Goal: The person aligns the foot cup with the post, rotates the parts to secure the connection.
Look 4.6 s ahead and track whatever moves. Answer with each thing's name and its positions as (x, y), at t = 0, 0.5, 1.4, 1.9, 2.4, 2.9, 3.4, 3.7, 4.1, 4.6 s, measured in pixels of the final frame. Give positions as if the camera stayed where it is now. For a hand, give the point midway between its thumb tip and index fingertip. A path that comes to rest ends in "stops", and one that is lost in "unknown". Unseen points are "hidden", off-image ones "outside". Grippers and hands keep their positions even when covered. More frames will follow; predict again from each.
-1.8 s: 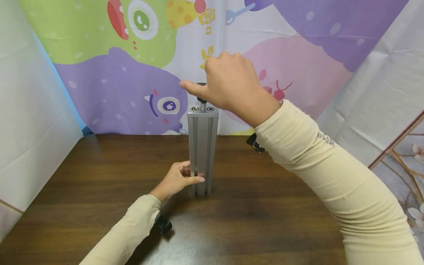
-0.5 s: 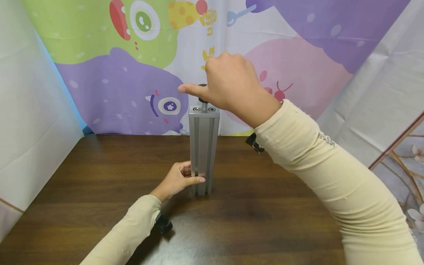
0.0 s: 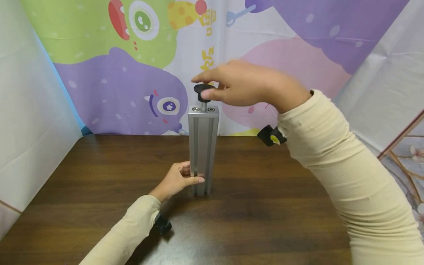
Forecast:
right hand: (196, 93) (197, 95) (195, 94) (197, 98) (196, 91) (193, 82) (199, 97) stops

